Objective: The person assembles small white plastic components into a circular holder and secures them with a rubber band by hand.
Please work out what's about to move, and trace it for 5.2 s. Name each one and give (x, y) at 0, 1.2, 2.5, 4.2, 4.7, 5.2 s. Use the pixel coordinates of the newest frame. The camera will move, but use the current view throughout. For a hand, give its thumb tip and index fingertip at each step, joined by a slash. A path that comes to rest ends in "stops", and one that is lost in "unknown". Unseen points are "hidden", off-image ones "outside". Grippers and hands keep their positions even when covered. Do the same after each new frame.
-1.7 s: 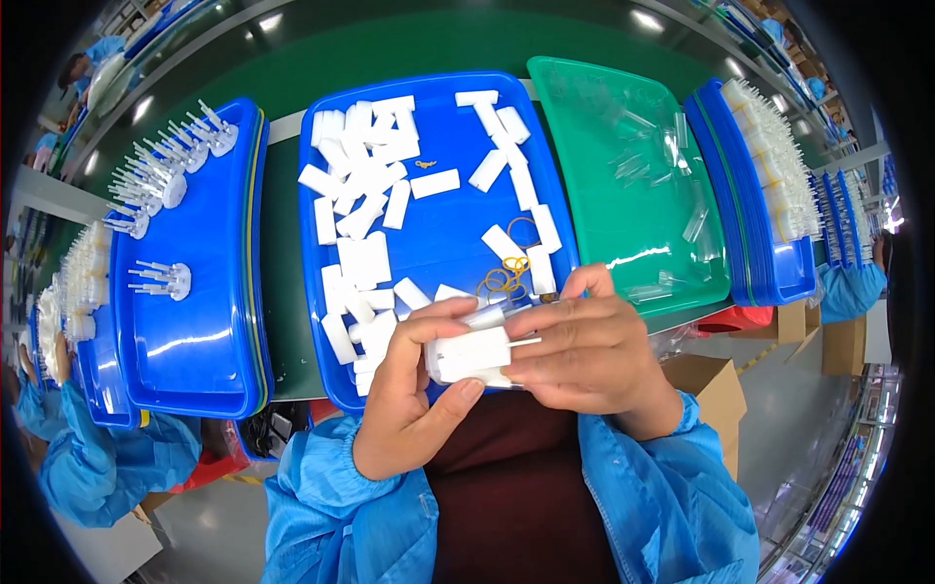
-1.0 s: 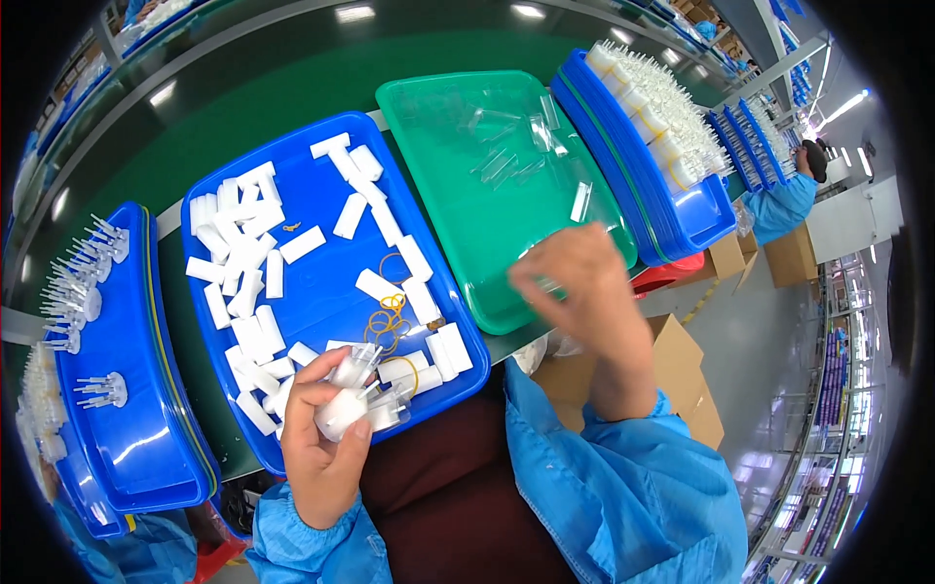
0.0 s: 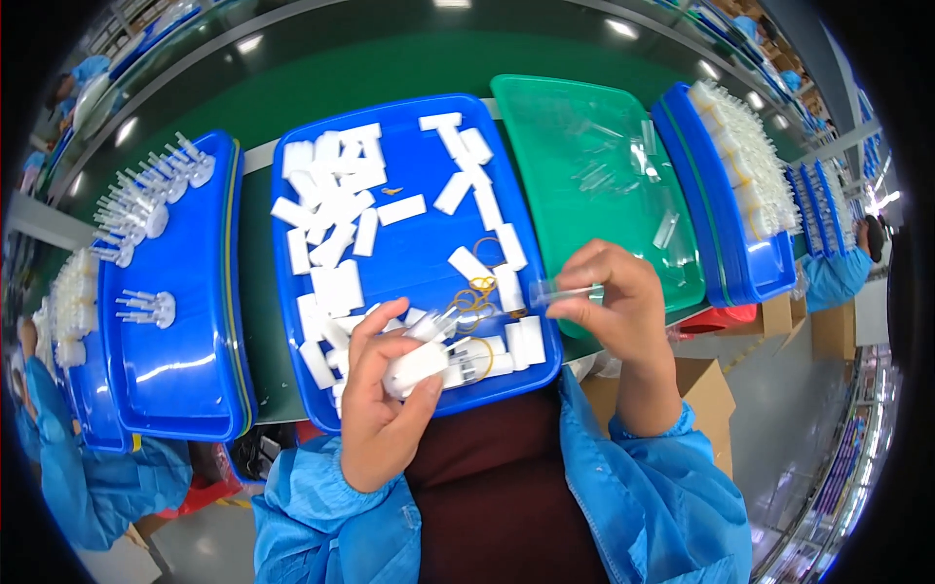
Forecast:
round pronged holder with white parts: (421, 364) (421, 365) (415, 364) (423, 360) (423, 371) (451, 379)
clear plastic pieces: (562, 292) (471, 345) (474, 332) (457, 349) hidden hidden
left hand: (434, 381)/(424, 351) (435, 381)/(426, 352) (438, 372)/(418, 349) (452, 386)/(428, 348) (443, 494)/(361, 334) (478, 431)/(449, 342)
right hand: (552, 314)/(560, 291) (475, 344)/(474, 315) (476, 350)/(473, 313) (480, 354)/(478, 328) (450, 394)/(448, 366) (478, 416)/(472, 408)

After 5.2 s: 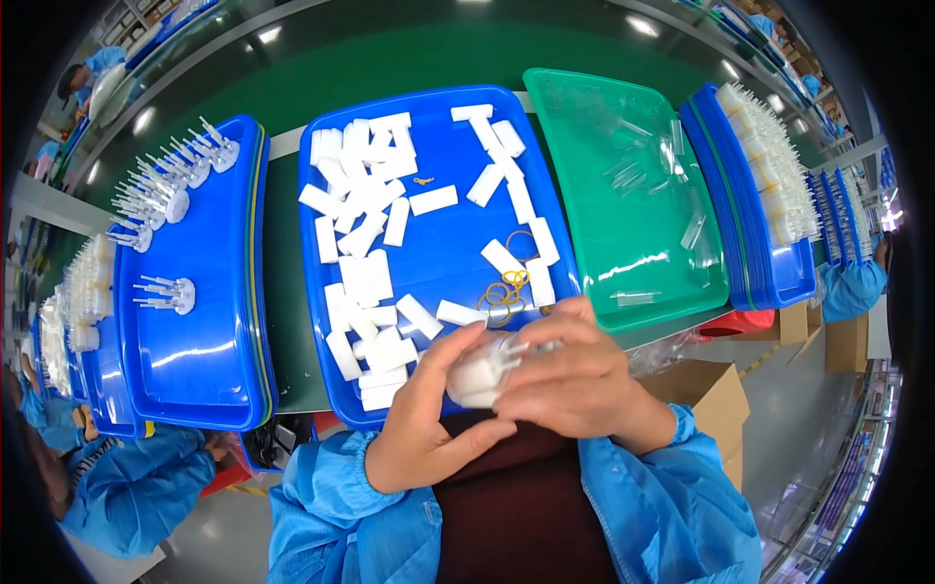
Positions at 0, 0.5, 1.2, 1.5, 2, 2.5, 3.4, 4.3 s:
round pronged holder with white parts: (482, 372) (444, 390) (410, 370) (420, 427) (464, 383) (415, 392) (483, 401) (491, 374)
yellow rubber band: hidden hidden (497, 300) (482, 340) (489, 371) (493, 428) (451, 410) hidden
left hand: (506, 426)/(481, 335) (488, 418)/(468, 364) (465, 386)/(444, 352) (464, 469)/(463, 424) (485, 388)/(428, 298) (480, 402)/(348, 276) (517, 401)/(406, 284) (511, 395)/(398, 293)
right hand: (507, 411)/(503, 403) (530, 272)/(521, 249) (503, 286)/(502, 282) (501, 330)/(495, 321) (574, 449)/(466, 335) (586, 442)/(558, 443) (470, 448)/(455, 384) (448, 412)/(450, 377)

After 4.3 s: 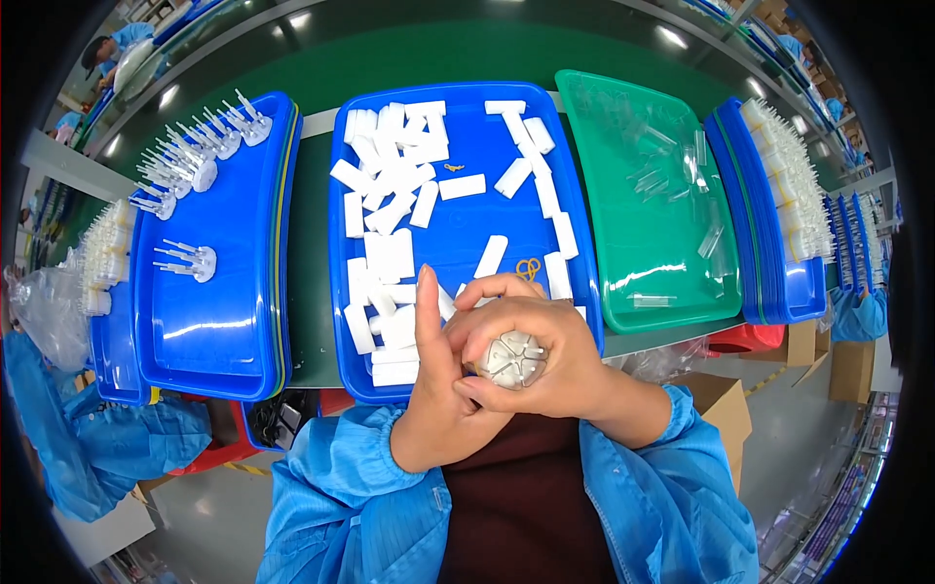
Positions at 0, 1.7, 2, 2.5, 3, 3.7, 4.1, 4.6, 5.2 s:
round pronged holder with white parts: (510, 359) (483, 323) (477, 323) (474, 326) (474, 326) (467, 334) (467, 329) (457, 324) (465, 322)
yellow rubber band: hidden (483, 319) (477, 320) (471, 321) (473, 315) (467, 327) (467, 319) (457, 319) (465, 317)
left hand: (526, 383)/(424, 272) (469, 330)/(489, 282) (462, 333)/(477, 279) (465, 334)/(483, 283) (442, 322)/(486, 282) (449, 332)/(487, 300) (443, 326)/(489, 297) (458, 336)/(467, 284) (438, 322)/(480, 288)
right hand: (464, 395)/(470, 358) (476, 359)/(476, 274) (472, 363)/(475, 276) (474, 363)/(469, 280) (480, 382)/(472, 281) (473, 382)/(464, 280) (476, 367)/(465, 277) (474, 368)/(467, 280) (473, 363)/(475, 278)

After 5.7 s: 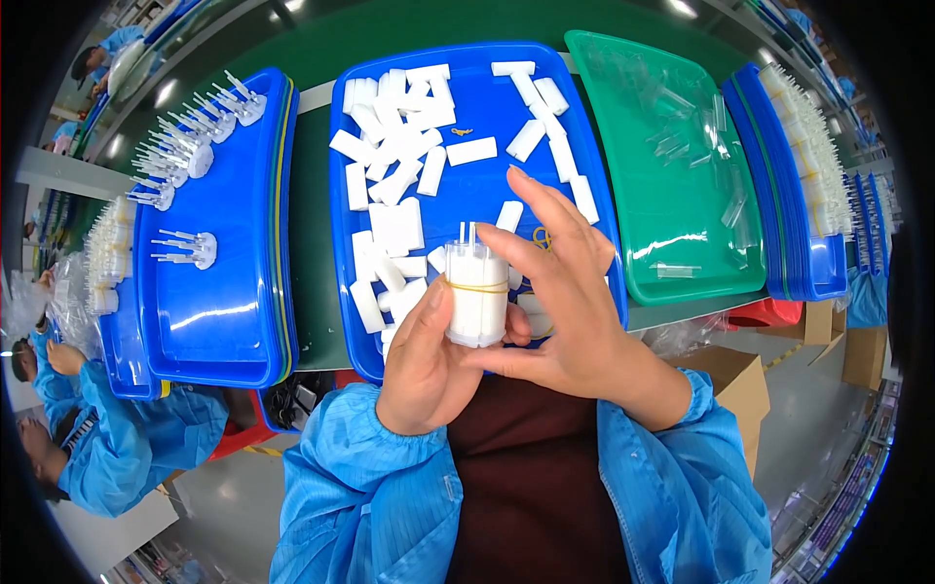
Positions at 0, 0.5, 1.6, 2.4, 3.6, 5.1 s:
round pronged holder with white parts: (476, 295) (483, 289) (494, 286) (495, 293) (854, 253) hidden
yellow rubber band: (476, 286) (483, 282) (495, 281) (495, 283) (856, 252) hidden
left hand: (430, 284)/(496, 266) (439, 284)/(503, 263) (448, 283)/(506, 260) (439, 287)/(508, 274) (443, 361)/(480, 330) (217, 286)/(198, 252)
right hand: (475, 361)/(483, 238) (481, 341)/(490, 234) (483, 340)/(503, 234) (477, 352)/(504, 225) (832, 248)/(870, 247) (855, 265)/(869, 245)

